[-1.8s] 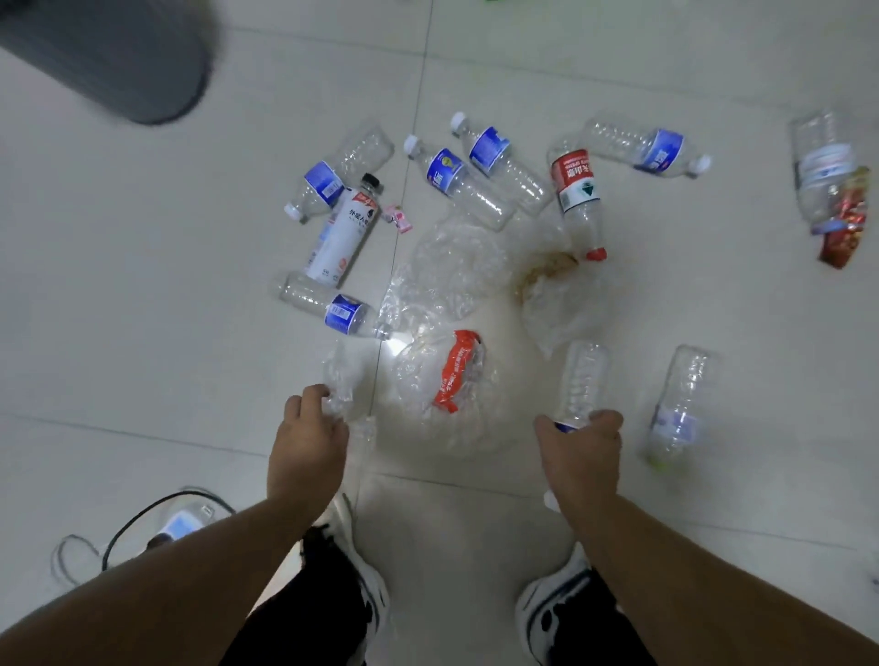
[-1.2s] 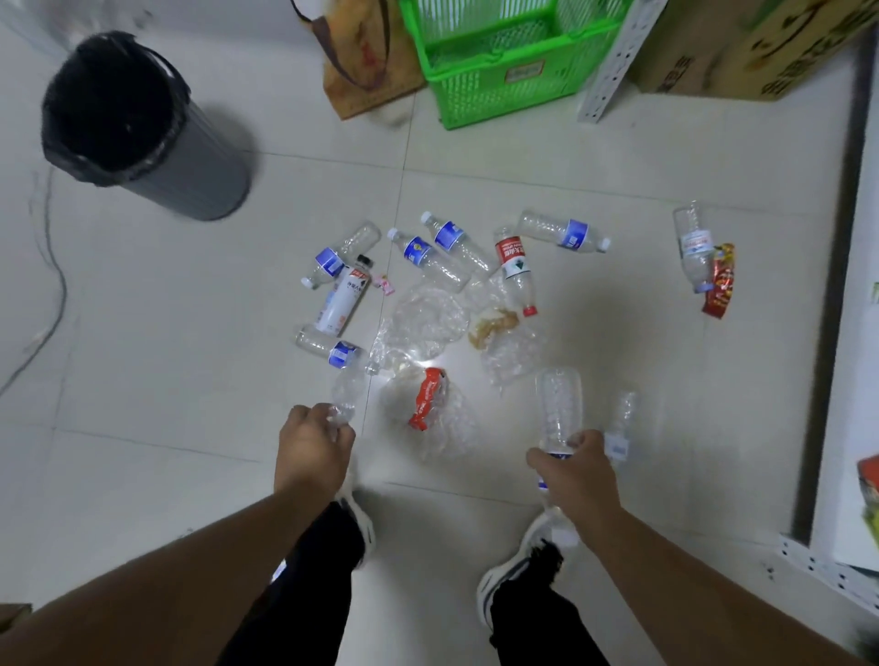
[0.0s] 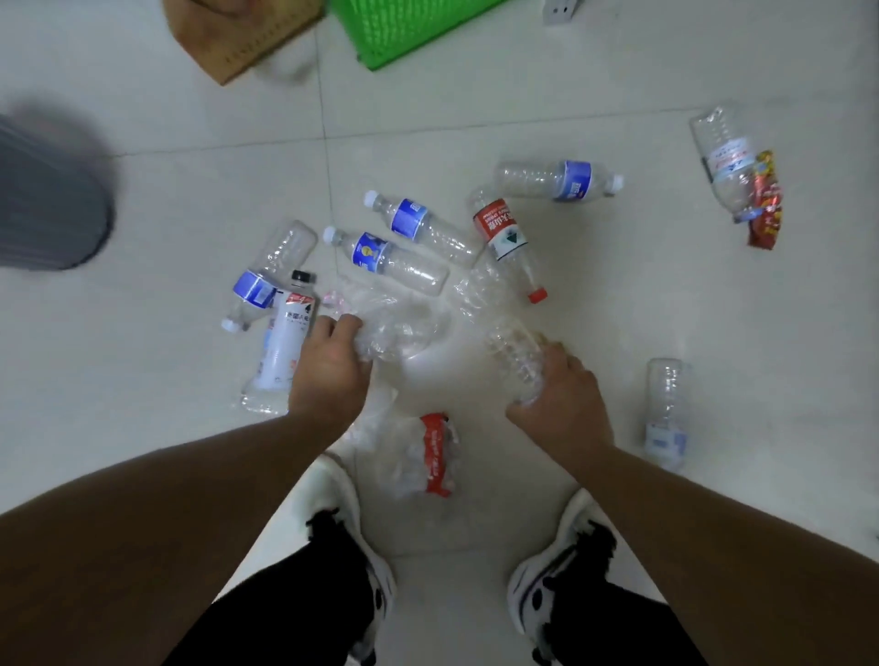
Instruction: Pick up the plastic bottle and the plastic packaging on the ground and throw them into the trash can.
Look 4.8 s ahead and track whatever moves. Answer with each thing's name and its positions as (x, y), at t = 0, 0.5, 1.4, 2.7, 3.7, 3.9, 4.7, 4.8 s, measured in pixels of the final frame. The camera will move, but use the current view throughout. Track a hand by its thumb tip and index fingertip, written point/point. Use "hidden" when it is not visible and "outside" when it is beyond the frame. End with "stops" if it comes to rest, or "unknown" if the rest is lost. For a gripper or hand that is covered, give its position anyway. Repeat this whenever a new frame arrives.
clear bottle with blue label: (522, 364) (466, 393) outside outside hidden hidden hidden hidden
crumpled clear plastic bag: (391, 324) (147, 328) outside outside outside stops
clear wrapper with brown stain: (490, 302) (416, 351) outside outside hidden hidden hidden hidden
left hand: (365, 362)/(358, 328) (8, 424)/(5, 353) outside outside outside outside (243, 471)/(272, 408) (283, 449)/(311, 397)
right hand: (514, 407)/(540, 349) (401, 515)/(506, 427) outside outside outside/(5, 537) outside/(124, 653) (324, 514)/(420, 512) (370, 480)/(452, 473)

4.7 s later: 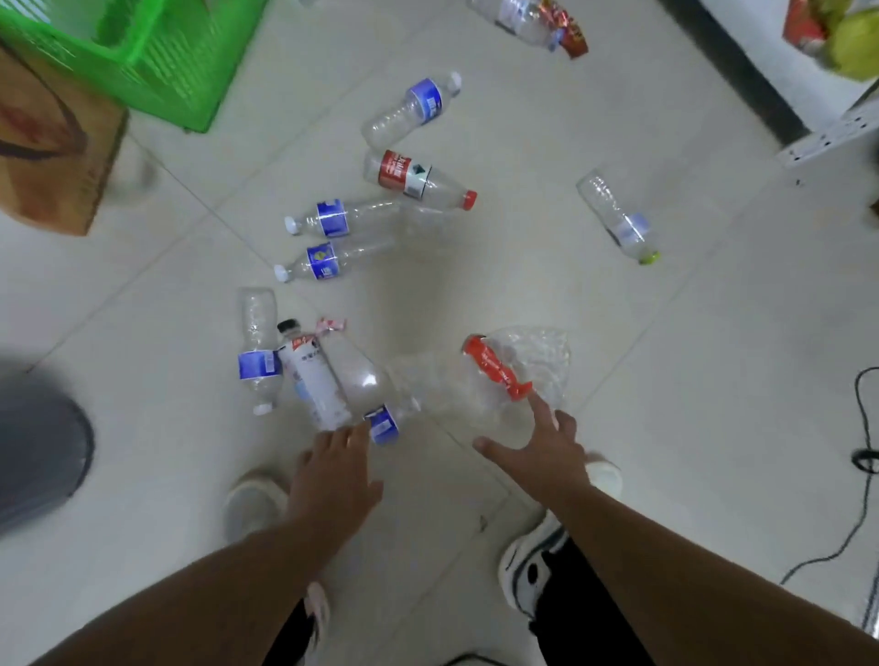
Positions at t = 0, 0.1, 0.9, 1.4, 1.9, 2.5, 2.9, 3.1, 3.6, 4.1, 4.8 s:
clear plastic packaging with red strip: (508, 368) (508, 368) (564, 428) (495, 375) (352, 318) (344, 274) (331, 274) (280, 285) (127, 442) outside outside
clear bottle with blue label: (380, 424) (380, 424) (362, 457) (225, 491) (116, 455) (195, 375) (163, 429) (55, 539) outside outside outside
clear bottle with blue and yellow label: (336, 257) (336, 257) (336, 257) (336, 257) (336, 257) (307, 263) (275, 239) (158, 227) outside outside hidden
left hand: (387, 475)/(366, 418) (394, 451)/(380, 400) (421, 469)/(344, 432) (229, 515)/(142, 500) (67, 479)/outside (210, 369)/(163, 366) (155, 410)/(81, 426) outside outside outside outside
right hand: (474, 437)/(531, 389) (477, 406)/(524, 357) (618, 461)/(619, 373) (518, 421)/(519, 398) (330, 318)/(334, 285) (345, 274)/(335, 248) (321, 283)/(307, 229) (237, 307)/(212, 221) outside outside outside

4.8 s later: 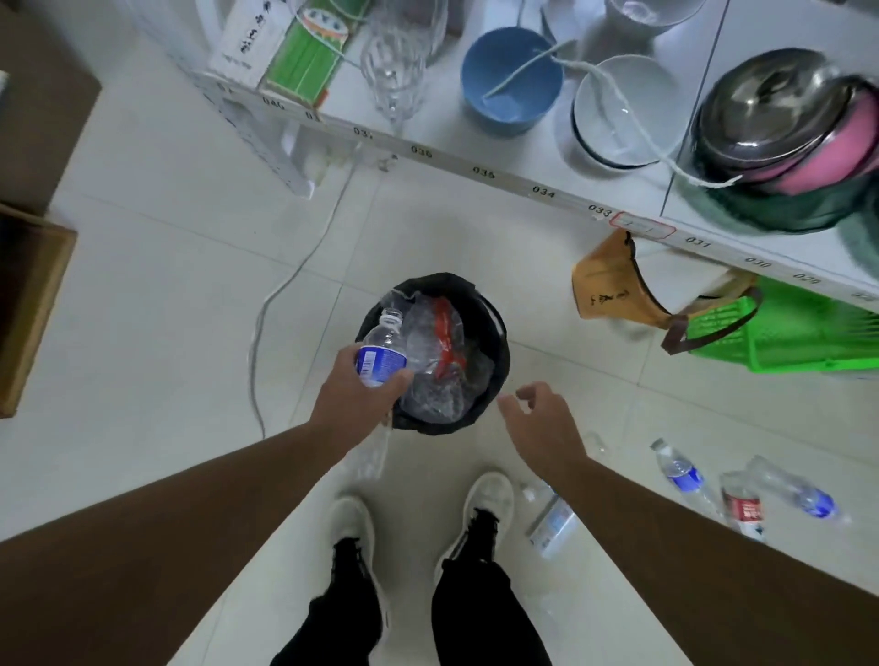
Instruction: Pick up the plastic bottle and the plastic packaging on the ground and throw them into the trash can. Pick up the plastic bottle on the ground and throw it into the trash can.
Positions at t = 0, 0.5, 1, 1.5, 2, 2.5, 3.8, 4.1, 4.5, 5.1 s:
clear bottle with blue label: (378, 365) (397, 335) (413, 344) stops
white bottle with black cap: (555, 523) (555, 523) (555, 523) (555, 523) (570, 510) (570, 511) outside (795, 610) (799, 632) outside
clear plastic scrap: (552, 617) (552, 617) (552, 617) (552, 617) (552, 617) (584, 655) outside outside outside outside
left hand: (413, 370)/(374, 349) (428, 393)/(408, 345) (544, 530)/(519, 440) outside/(619, 593) (598, 577)/(581, 527) (595, 571)/(579, 537) outside outside/(816, 632) outside/(814, 649) outside
right hand: (503, 395)/(518, 393) (558, 507)/(592, 495) outside outside (554, 645)/(602, 639) outside/(598, 662) outside outside outside outside

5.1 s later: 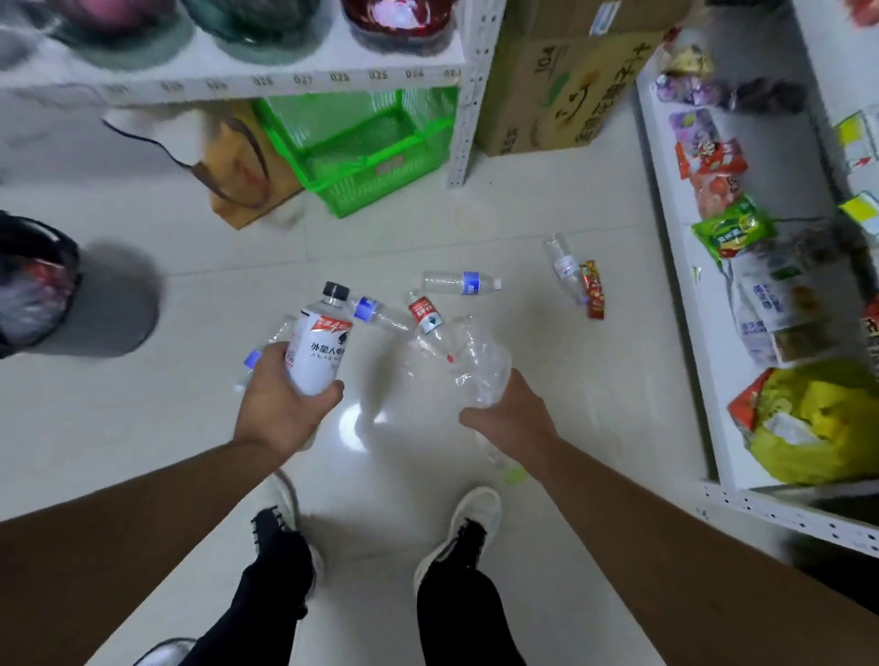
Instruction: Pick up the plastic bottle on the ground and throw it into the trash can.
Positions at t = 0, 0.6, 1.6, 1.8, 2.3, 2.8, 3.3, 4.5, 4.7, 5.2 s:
white bottle with black cap: (319, 346) outside outside outside hidden hidden hidden hidden hidden hidden
clear plastic scrap: (488, 373) (168, 385) (106, 313) (100, 299) (52, 279) (52, 279) (52, 279) hidden hidden hidden
clear bottle with green cap: (486, 391) (171, 397) (99, 337) (90, 324) (18, 307) stops
clear bottle with blue label: (268, 350) (268, 350) (268, 350) (268, 350) (268, 350) (268, 350) (268, 350) (285, 315) (274, 314) (274, 279)
small pink candy wrapper: (316, 372) (316, 372) (316, 372) (316, 372) (316, 372) (316, 372) (316, 372) (313, 371) (326, 362) (376, 338)
left hand: (342, 384)/(305, 359) outside outside outside outside outside (34, 328)/(51, 303) (270, 333)/(270, 312) (266, 333)/(261, 308) (259, 302)/(256, 271)
right hand: (461, 414)/(489, 384) (47, 442)/(117, 409) outside/(43, 307) outside/(35, 299) outside/(36, 284) (2, 316)/(83, 309) (152, 362)/(229, 360) (308, 371)/(316, 370) (321, 364)/(321, 363) (358, 334)/(366, 344)

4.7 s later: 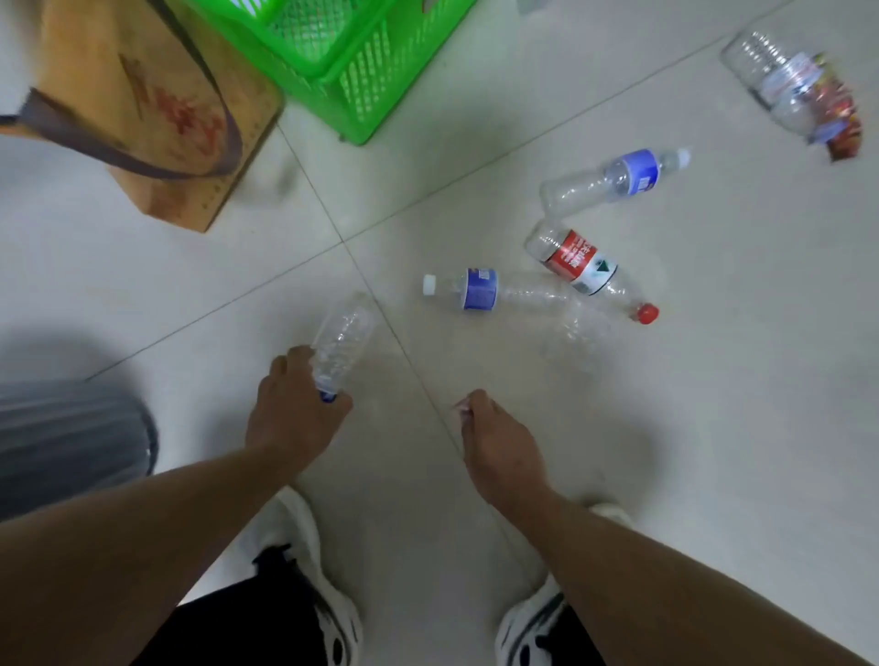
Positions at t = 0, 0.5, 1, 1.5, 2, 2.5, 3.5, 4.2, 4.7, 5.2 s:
clear bottle with blue label: (338, 354) (370, 326) (386, 315) (349, 279) (94, 499) outside outside outside outside outside
small pink candy wrapper: (463, 405) (746, 396) (598, 324) (500, 284) (516, 217) outside hidden hidden hidden hidden
clear bottle with blue label: (496, 290) (496, 290) (496, 290) (482, 285) (436, 260) outside outside stops
left hand: (348, 400)/(316, 358) (392, 430)/(330, 333) (398, 379)/(352, 320) (376, 328)/(332, 292) outside unknown
right hand: (466, 418)/(462, 414) (737, 426)/(748, 438) (556, 386)/(603, 315) (505, 321)/(514, 281) (515, 383)/(551, 242) outside outside outside/(10, 563) outside/(465, 625) outside

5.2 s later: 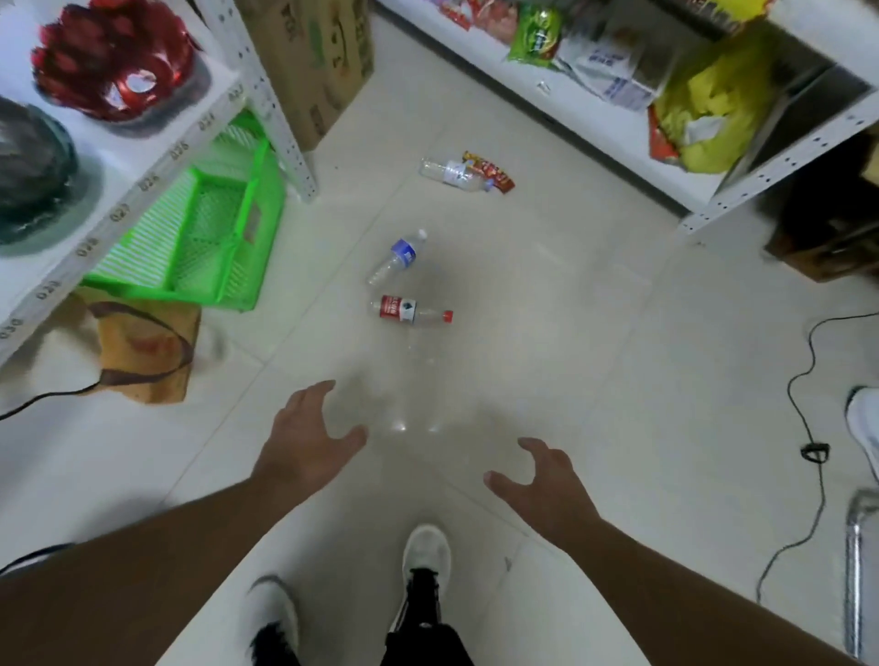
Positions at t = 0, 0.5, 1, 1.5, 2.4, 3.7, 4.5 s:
clear bottle with red label and cap: (409, 310) (409, 310) (409, 310) (403, 291) (346, 234) (243, 348) outside
small clear plastic film: (423, 346) (423, 346) (423, 346) (471, 340) (457, 220) (401, 233) (151, 599)
clear bottle with blue label: (397, 260) (397, 260) (397, 260) (397, 260) (397, 260) (343, 205) (68, 613)
left hand: (369, 426)/(332, 380) (392, 348)/(377, 310) (413, 318)/(417, 288) (399, 311)/(390, 284) (358, 248)/(336, 235) (282, 346)/(256, 362) outside
right hand: (486, 471)/(517, 438) (457, 389)/(489, 370) (417, 359)/(420, 334) (468, 333)/(480, 333) (450, 211)/(449, 200) (350, 226)/(347, 198) outside/(60, 601)

